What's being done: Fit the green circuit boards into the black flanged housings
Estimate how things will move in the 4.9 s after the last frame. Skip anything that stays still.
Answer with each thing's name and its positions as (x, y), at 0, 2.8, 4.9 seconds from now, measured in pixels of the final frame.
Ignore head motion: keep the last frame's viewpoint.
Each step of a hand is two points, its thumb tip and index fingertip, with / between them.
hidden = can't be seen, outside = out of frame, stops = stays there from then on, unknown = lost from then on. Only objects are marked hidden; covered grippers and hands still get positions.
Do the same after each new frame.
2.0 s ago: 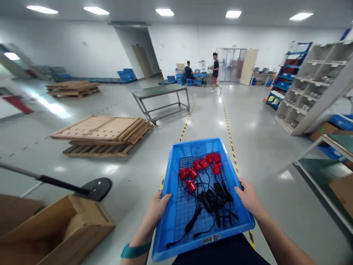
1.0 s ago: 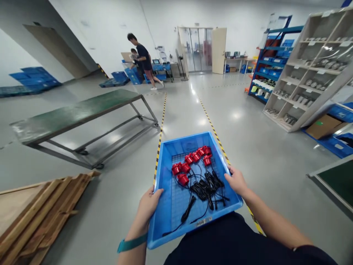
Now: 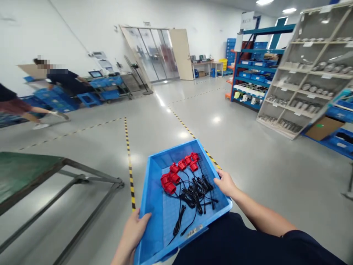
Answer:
blue plastic tray of red corded parts: (180, 197) (147, 67) (151, 58)
left hand: (152, 208)/(150, 208) (140, 68)/(140, 69) (147, 58)/(147, 59)
right hand: (217, 179)/(211, 172) (153, 66)/(153, 66) (154, 56)/(154, 57)

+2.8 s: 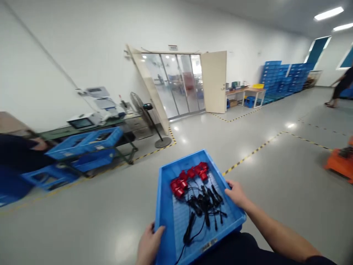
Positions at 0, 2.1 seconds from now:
blue plastic tray of red corded parts: (196, 205) (177, 99)
left hand: (160, 217)/(159, 215) (171, 101)/(171, 102)
right hand: (227, 193)/(220, 186) (183, 97)/(183, 97)

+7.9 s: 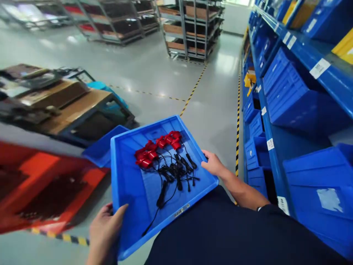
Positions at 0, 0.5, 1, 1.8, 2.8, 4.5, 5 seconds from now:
blue plastic tray of red corded parts: (160, 179) (159, 94) (139, 60) (113, 30) (75, 11) outside outside
right hand: (204, 163)/(196, 153) (186, 89)/(181, 85) (159, 58)/(158, 55) (125, 27)/(124, 28) (85, 7)/(83, 8) outside outside

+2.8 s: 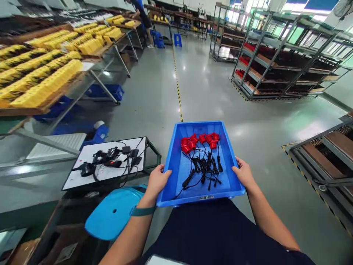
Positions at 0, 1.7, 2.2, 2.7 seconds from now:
blue plastic tray of red corded parts: (201, 163) (212, 51) (206, 43) (210, 40)
right hand: (232, 168)/(229, 157) (218, 57)/(217, 57) (213, 46)/(212, 45) (216, 43)/(215, 43)

